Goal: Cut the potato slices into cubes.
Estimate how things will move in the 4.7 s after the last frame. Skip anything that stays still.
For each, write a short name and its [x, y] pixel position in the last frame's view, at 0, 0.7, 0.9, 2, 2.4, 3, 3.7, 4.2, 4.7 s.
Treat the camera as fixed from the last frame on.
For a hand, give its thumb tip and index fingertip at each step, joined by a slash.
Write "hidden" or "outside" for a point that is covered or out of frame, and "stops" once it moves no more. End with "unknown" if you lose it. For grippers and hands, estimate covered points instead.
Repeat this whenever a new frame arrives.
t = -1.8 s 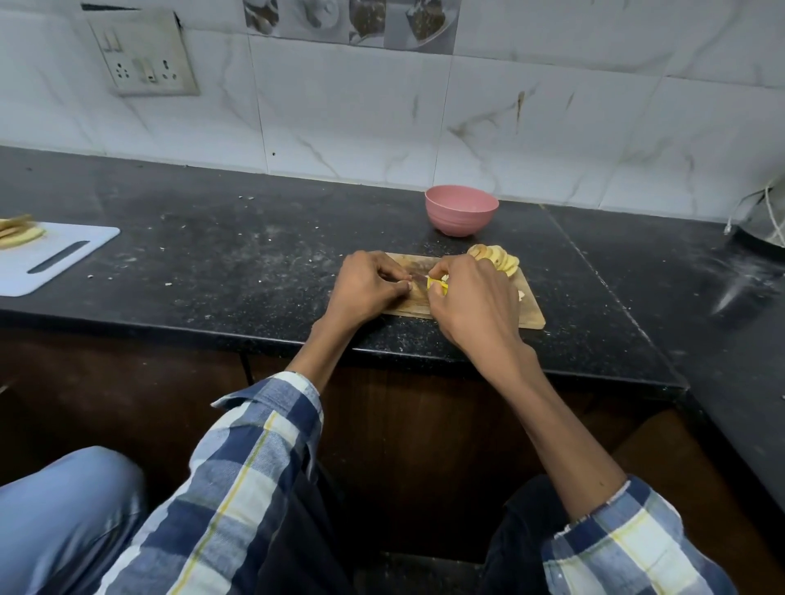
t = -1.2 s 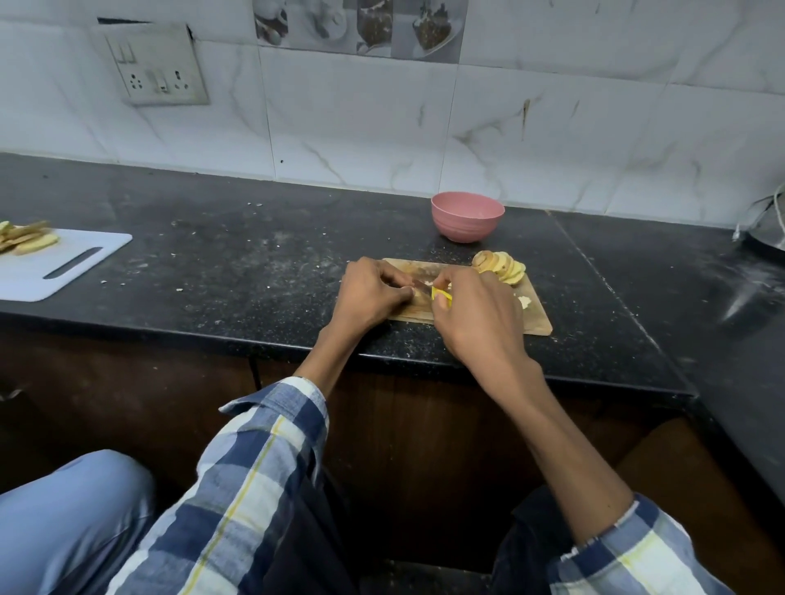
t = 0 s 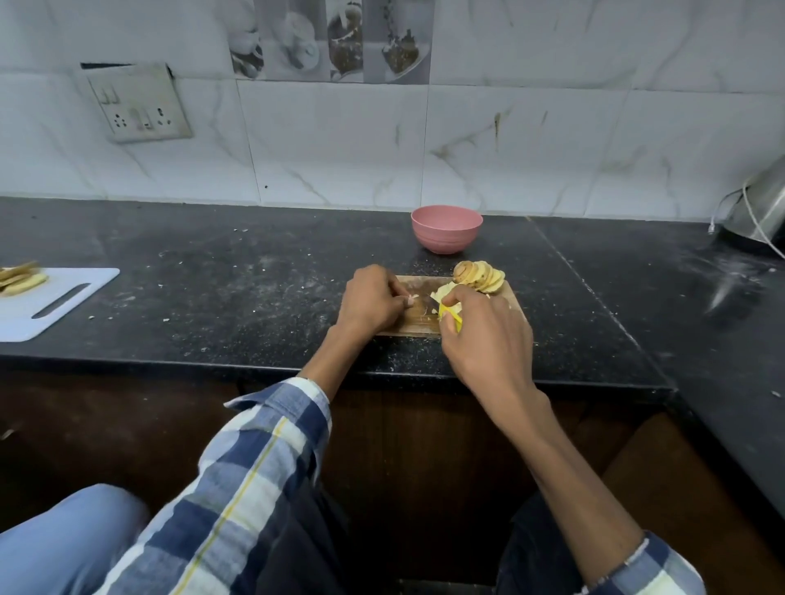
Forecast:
yellow-handled knife: [444, 309] [442, 317] [427, 302] [514, 264] [517, 266] [517, 266] stops
small potato slice: hidden hidden hidden hidden hidden [467, 269] [454, 273] [447, 270] [414, 273]
left hand: [410, 300]/[406, 299] [404, 302]/[402, 299] [397, 304]/[398, 299] [436, 258]/[431, 274] [459, 235]/[467, 255] [466, 269]/[464, 261] [455, 282]/[454, 268] [443, 266]/[445, 262] [418, 269]/[417, 263]
right hand: [450, 310]/[448, 294] [451, 311]/[448, 296] [435, 303]/[433, 290] [525, 279]/[508, 284] stops

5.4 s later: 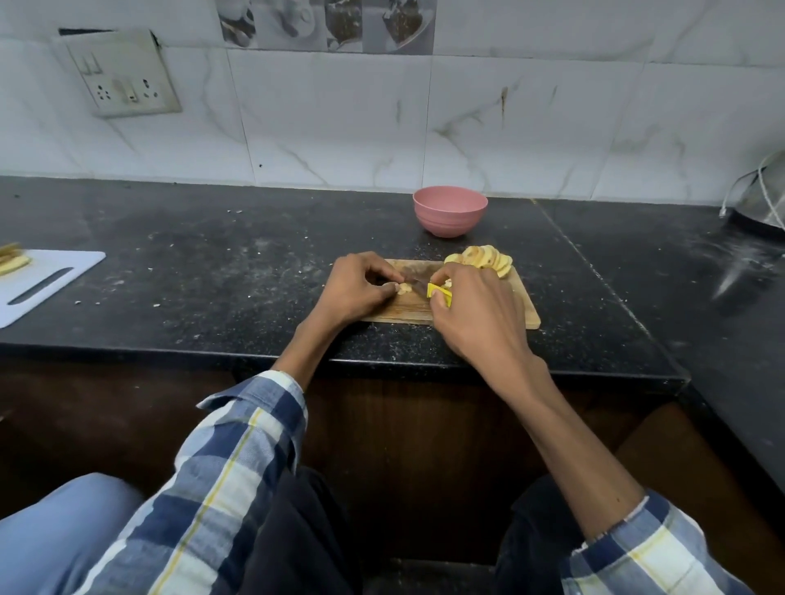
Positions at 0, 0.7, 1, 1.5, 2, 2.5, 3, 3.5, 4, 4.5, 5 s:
yellow-handled knife: [430, 288] [423, 286] [432, 302] [416, 292] [442, 296] [459, 291] [444, 296] [444, 300] [434, 292] [446, 307] [513, 244]
small potato slice: [404, 288] [406, 289] [409, 288] [404, 289] [407, 289] [421, 289] [419, 290] [417, 288] [418, 288] [417, 289] [427, 289]
left hand: [395, 287]/[400, 281] [402, 289]/[400, 291] [404, 289]/[398, 289] [399, 291]/[394, 289] [400, 288]/[405, 280] [418, 291]/[415, 287] [419, 290]/[420, 281] [418, 288]/[417, 286] [406, 287]/[416, 285] [408, 287]/[412, 286] [426, 239]/[425, 244]
right hand: [438, 285]/[436, 276] [428, 285]/[429, 273] [435, 299]/[436, 280] [422, 292]/[422, 280] [452, 294]/[447, 277] [464, 291]/[465, 276] [452, 296]/[449, 282] [450, 299]/[451, 285] [441, 294]/[442, 284] [456, 304]/[454, 290] [521, 253]/[515, 254]

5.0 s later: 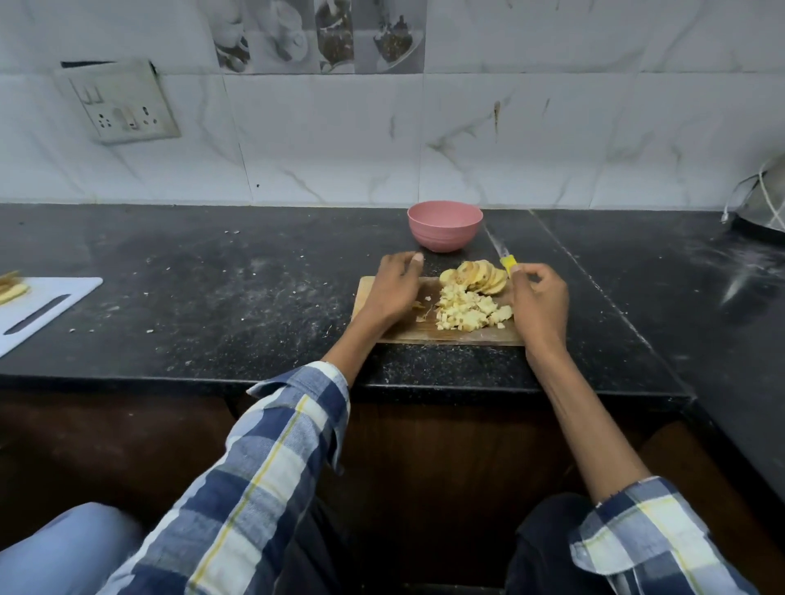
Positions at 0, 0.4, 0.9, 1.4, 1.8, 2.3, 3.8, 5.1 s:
yellow-handled knife: [507, 259] [507, 264] [504, 265] [500, 265] [464, 271] [419, 302] [423, 314] [462, 307]
round potato slice: [449, 277] [451, 276] [454, 274] [425, 264] [397, 306] [397, 307] [396, 306] [410, 306]
left hand: [419, 256]/[419, 261] [461, 241]/[472, 261] [452, 278]/[450, 267] [420, 257]/[420, 244] [399, 290]/[397, 288] [394, 310]/[391, 299] [391, 308]/[386, 303] [412, 311]/[402, 308]
right hand: [515, 268]/[509, 269] [519, 273]/[511, 278] [511, 274]/[505, 279] [506, 274]/[502, 280] [473, 282]/[476, 284] [423, 298]/[425, 292] [428, 312]/[428, 300] [470, 310]/[470, 295]

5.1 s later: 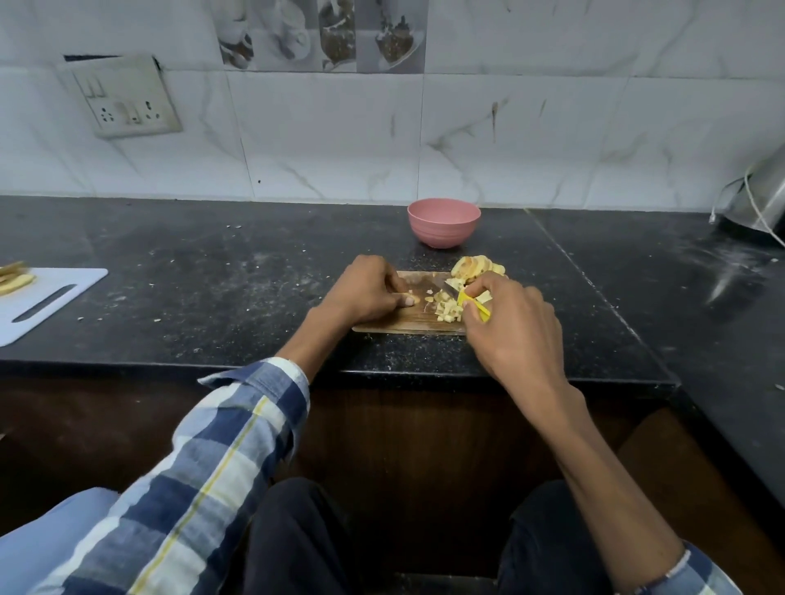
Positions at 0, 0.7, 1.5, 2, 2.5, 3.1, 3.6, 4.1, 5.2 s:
yellow-handled knife: [462, 297] [431, 299] [423, 305] [425, 296] [436, 317] [422, 315] [514, 235] [518, 252] [508, 251]
large round potato slice: hidden hidden hidden hidden hidden hidden [465, 268] [465, 268] [450, 259]
left hand: [413, 303]/[403, 300] [404, 299]/[402, 301] [401, 305]/[400, 303] [396, 305]/[399, 303] [395, 303]/[399, 301] [390, 300]/[389, 304] [414, 248]/[417, 264] [459, 227]/[461, 242] [457, 270]/[453, 244]
right hand: [470, 300]/[470, 286] [439, 299]/[439, 290] [430, 304]/[431, 294] [429, 297]/[429, 286] [443, 313]/[443, 298] [427, 313]/[427, 301] [521, 246]/[514, 248] [523, 261]/[514, 270] [518, 260]/[510, 269]

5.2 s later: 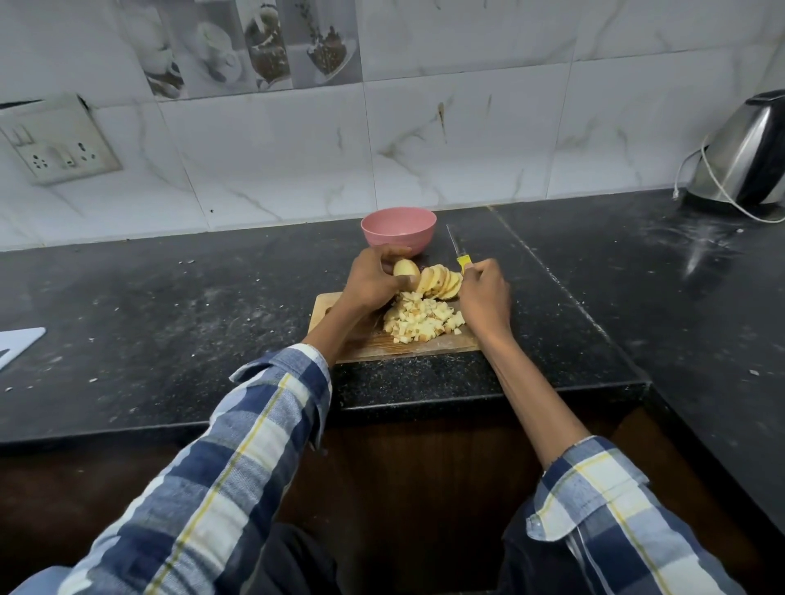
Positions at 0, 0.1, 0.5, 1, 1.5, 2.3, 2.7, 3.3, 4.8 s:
yellow-handled knife: [462, 258] [462, 258] [455, 257] [385, 295] [383, 299] [380, 307] [392, 301] [435, 278] [369, 332]
large round potato slice: [406, 272] [403, 271] [366, 282] [358, 315] stops
left hand: [413, 284]/[407, 257] [405, 274]/[403, 253] [365, 276]/[359, 261] [367, 320]/[355, 306] [329, 272]/[345, 275] [318, 324]/[312, 324] [318, 309]/[320, 304] [393, 289]/[389, 275] [361, 321]/[357, 305]
right hand: [474, 266]/[468, 276] [473, 266]/[468, 276] [466, 263]/[462, 273] [392, 292]/[398, 287] [394, 295]/[395, 293] [391, 301]/[391, 301] [407, 297]/[406, 295] [448, 281]/[449, 277] [374, 331]/[372, 311]

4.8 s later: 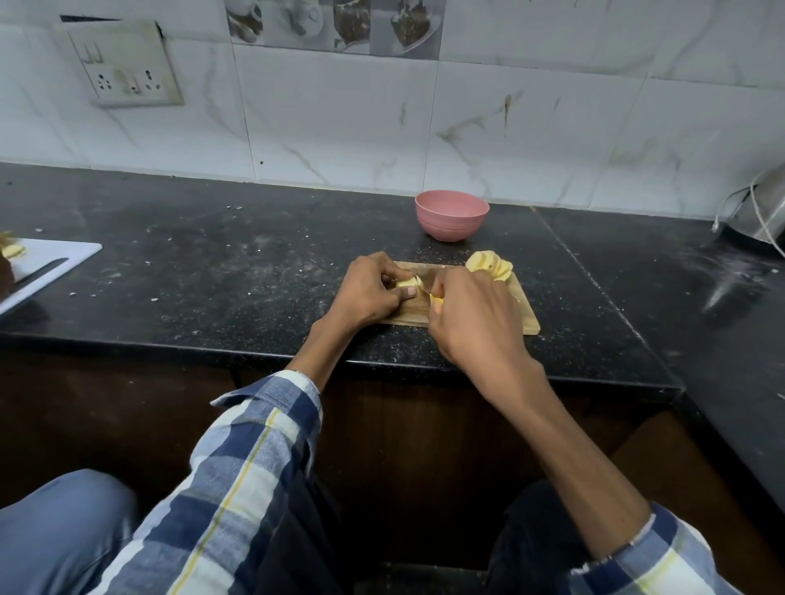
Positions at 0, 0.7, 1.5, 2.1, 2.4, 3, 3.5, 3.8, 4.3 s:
yellow-handled knife: [433, 298] [424, 275] [419, 274] [424, 280] [417, 281] [418, 282] [422, 297] [440, 299] [458, 292]
left hand: [412, 290]/[409, 275] [404, 293]/[403, 281] [400, 292]/[401, 282] [400, 292]/[398, 285] [398, 291]/[398, 286] [397, 291]/[398, 288] [396, 290]/[396, 286] [400, 292]/[406, 281] [418, 294]/[430, 277]
right hand: [441, 297]/[438, 279] [428, 278]/[432, 267] [421, 278]/[428, 266] [430, 280]/[431, 271] [420, 284]/[426, 271] [423, 284]/[426, 274] [428, 297]/[431, 287] [452, 295]/[448, 287] [470, 291]/[468, 286]

